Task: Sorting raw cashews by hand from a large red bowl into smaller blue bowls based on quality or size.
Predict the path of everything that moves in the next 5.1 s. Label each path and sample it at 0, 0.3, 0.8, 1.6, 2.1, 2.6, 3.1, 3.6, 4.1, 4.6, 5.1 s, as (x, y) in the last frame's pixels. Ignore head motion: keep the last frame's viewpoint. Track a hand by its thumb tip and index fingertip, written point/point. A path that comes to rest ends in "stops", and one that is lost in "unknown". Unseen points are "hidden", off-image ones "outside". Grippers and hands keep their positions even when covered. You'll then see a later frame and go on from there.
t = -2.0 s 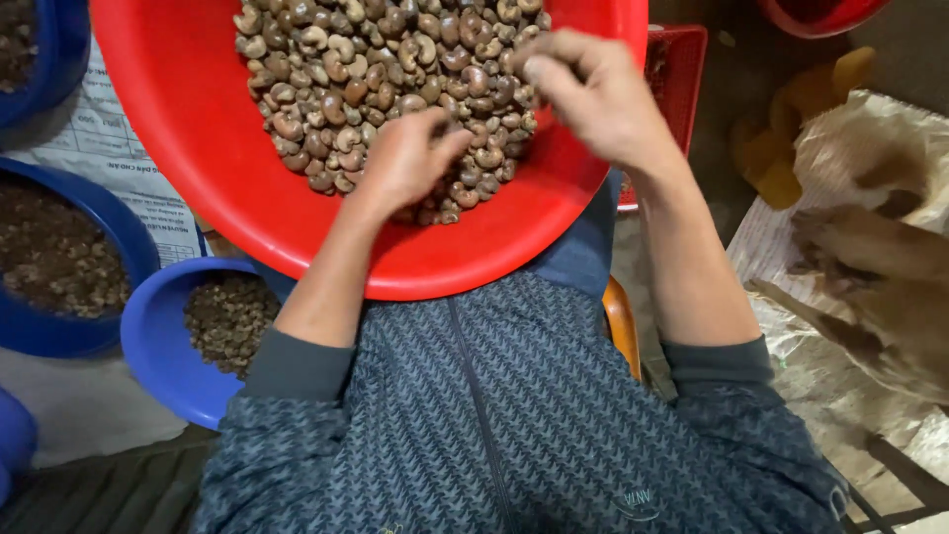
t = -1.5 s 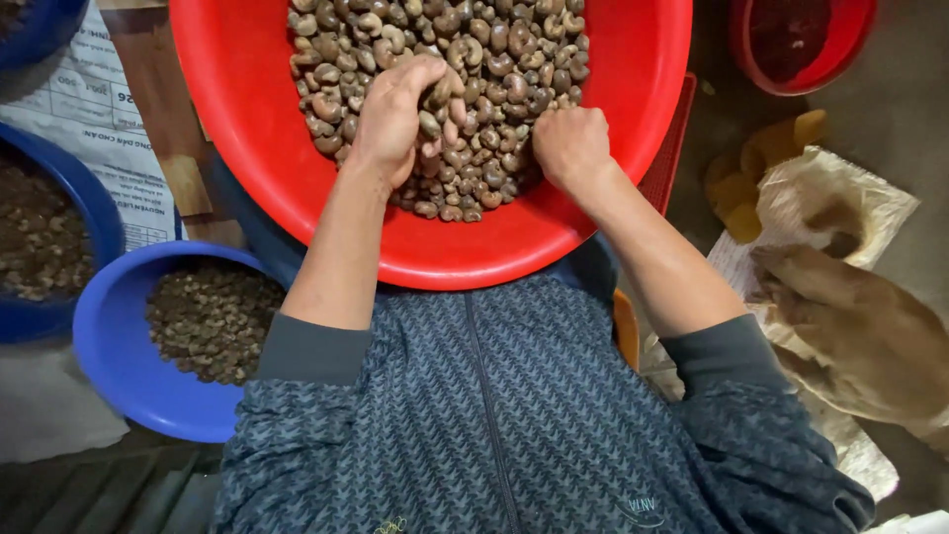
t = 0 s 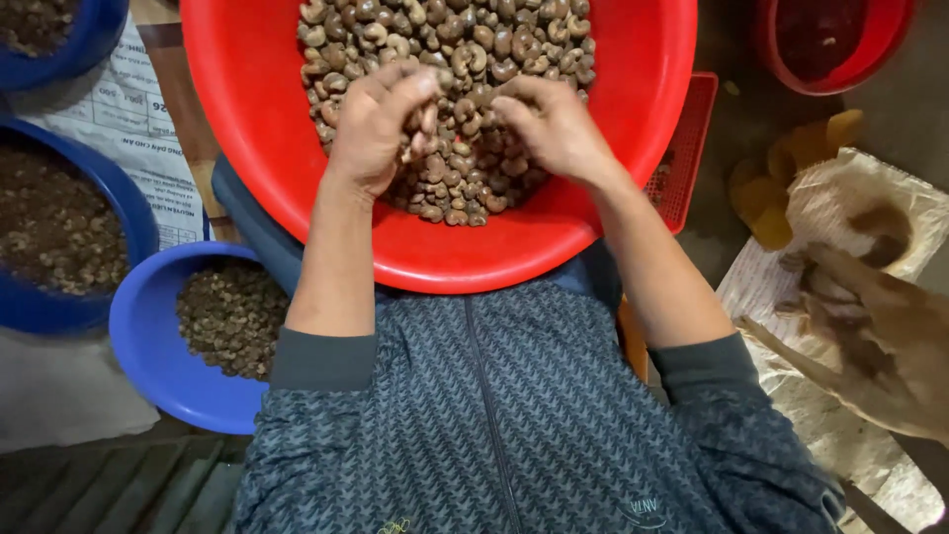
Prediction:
handful of raw cashews: (418, 122) (403, 107) (408, 108) (581, 141) (542, 132) (509, 124) (481, 118) (447, 122) (579, 105) (714, 175) (664, 184)
left hand: (437, 85)/(441, 84) (399, 58)/(419, 62) (408, 70)/(410, 69) (464, 126)/(455, 140) (456, 127)/(452, 124) (418, 67)/(422, 71) (404, 60)/(409, 65) (442, 101)/(453, 79) (421, 77)/(427, 63) (513, 192)/(526, 164) (467, 154)/(458, 148)
right hand: (497, 107)/(493, 114) (471, 122)/(474, 109) (463, 120)/(468, 125) (575, 118)/(543, 103) (513, 103)/(504, 112) (485, 132)/(491, 132) (466, 118)/(459, 126) (461, 64)/(438, 88) (599, 49)/(570, 61) (742, 148)/(722, 148) (724, 149)/(720, 154)

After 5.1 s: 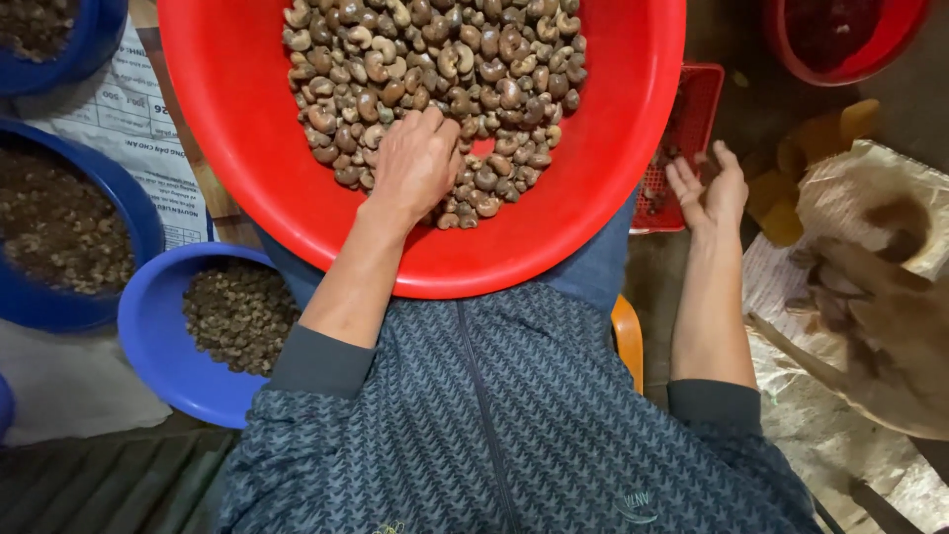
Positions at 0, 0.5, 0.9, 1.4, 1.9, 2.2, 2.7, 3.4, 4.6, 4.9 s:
left hand: (455, 150)/(445, 145) (459, 163)/(467, 151) (461, 160)/(461, 150) (405, 77)/(425, 68) (446, 133)/(458, 121) (447, 137)/(444, 138) (436, 141)/(442, 140) (455, 99)/(451, 137) (412, 89)/(423, 85) (434, 127)/(447, 102)
right hand: (722, 141)/(719, 146) (639, 81)/(638, 48) (525, 137)/(522, 99) (532, 144)/(520, 140) (523, 138)/(515, 134) (517, 144)/(493, 128) (518, 143)/(510, 132) (512, 116)/(517, 111) (482, 107)/(495, 104) (567, 24)/(552, 44)

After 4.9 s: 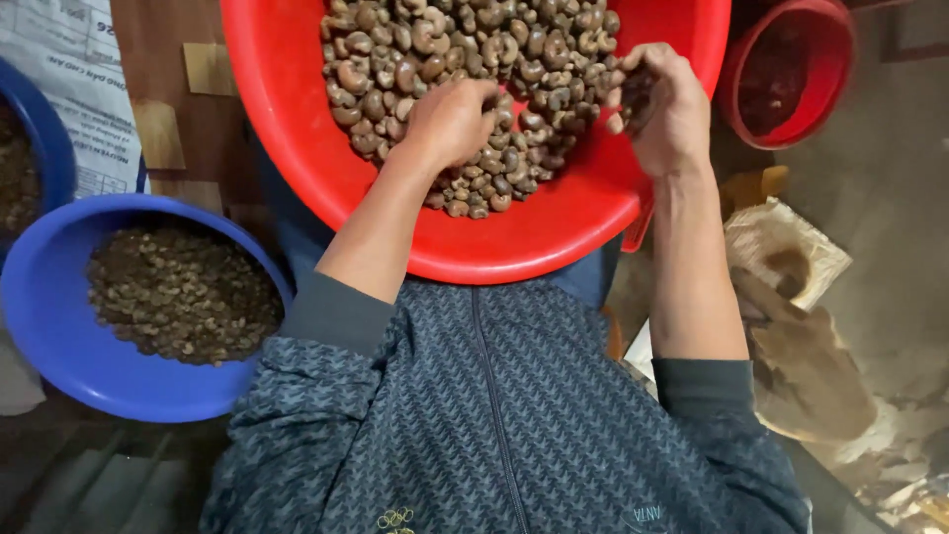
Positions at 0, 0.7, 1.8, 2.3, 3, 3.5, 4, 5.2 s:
handful of raw cashews: (635, 98) (585, 114) hidden hidden hidden (620, 123) hidden (650, 119)
left hand: (483, 122)/(496, 100) (511, 119)/(513, 126) (511, 36)/(519, 52) (505, 59)/(518, 46) (505, 82)/(509, 72) (500, 122)/(502, 129) (512, 138)/(505, 138) (518, 103)/(505, 123)
right hand: (653, 50)/(632, 64) (597, 86)/(596, 89) (542, 129)/(537, 114) (579, 72)/(573, 86) (554, 90)/(553, 95) (626, 72)/(619, 80) (588, 99)/(584, 94) (676, 70)/(652, 77)

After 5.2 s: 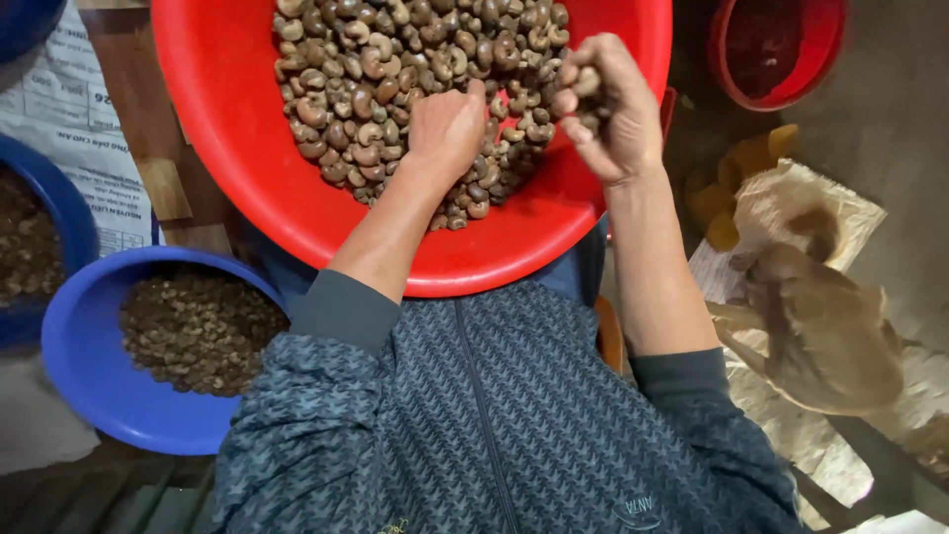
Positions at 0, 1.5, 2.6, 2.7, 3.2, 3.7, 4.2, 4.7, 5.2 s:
handful of raw cashews: (589, 98) (541, 116) (513, 134) (501, 140) (498, 130) (725, 140) (650, 177) (643, 183) hidden
left hand: (472, 101)/(464, 123) (447, 126)/(452, 110) (430, 89)/(446, 79) (440, 96)/(456, 80) (384, 69)/(418, 39) (483, 160)/(487, 150) (504, 149)/(493, 139) (510, 159)/(504, 151) (471, 139)/(479, 135)
right hand: (604, 45)/(583, 55) (531, 67)/(524, 82) (539, 74)/(498, 100) (526, 77)/(473, 109) (517, 76)/(479, 88) (768, 112)/(733, 100) (691, 169)/(672, 171) (702, 121)/(703, 100) (587, 139)/(586, 105)

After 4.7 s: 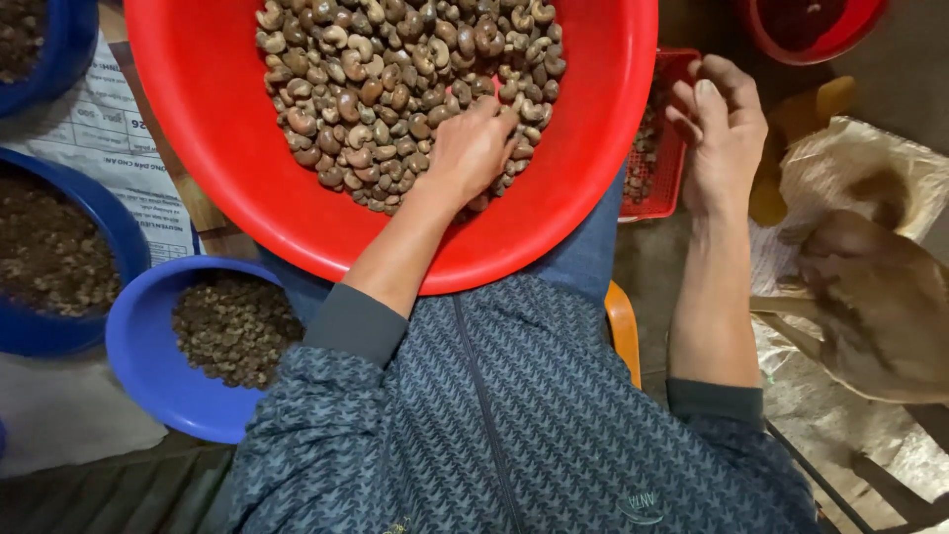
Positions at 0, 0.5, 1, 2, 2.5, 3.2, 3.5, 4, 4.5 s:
left hand: (504, 143)/(497, 134) (463, 124)/(472, 119) (450, 121)/(463, 116) (443, 85)/(459, 81) (454, 95)/(460, 78) (463, 152)/(456, 161) (470, 149)/(464, 162) (458, 107)/(455, 115) (419, 52)/(439, 51)
right hand: (703, 86)/(707, 62) (560, 119)/(555, 81) (506, 130)/(517, 126) (535, 119)/(547, 125) (541, 74)/(549, 74) (511, 116)/(530, 115) (568, 27)/(555, 41) (500, 126)/(491, 101) (484, 105)/(495, 108)

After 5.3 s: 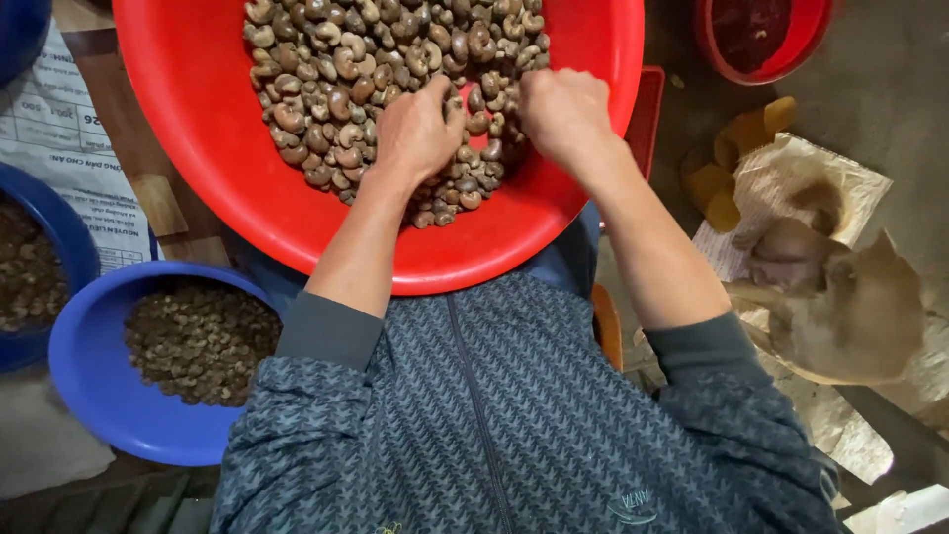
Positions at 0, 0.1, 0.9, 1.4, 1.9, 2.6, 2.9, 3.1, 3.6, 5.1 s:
handful of raw cashews: hidden hidden hidden hidden hidden (536, 81) (582, 77) (555, 69) hidden hidden
left hand: (446, 113)/(445, 90) (441, 108)/(439, 84) (441, 125)/(444, 117) (435, 119)/(448, 119) (444, 129)/(461, 101) (458, 139)/(467, 119) (471, 143)/(470, 141) (466, 143)/(469, 134) (470, 147)/(474, 150) (409, 132)/(414, 87)
right hand: (530, 93)/(539, 102) (534, 102)/(543, 114) (531, 68)/(532, 71) (537, 77)/(535, 75) (514, 110)/(516, 101) (503, 88)/(522, 82) (601, 39)/(557, 46) (553, 4)/(527, 56) (512, 125)/(516, 126) (495, 80)/(488, 64)

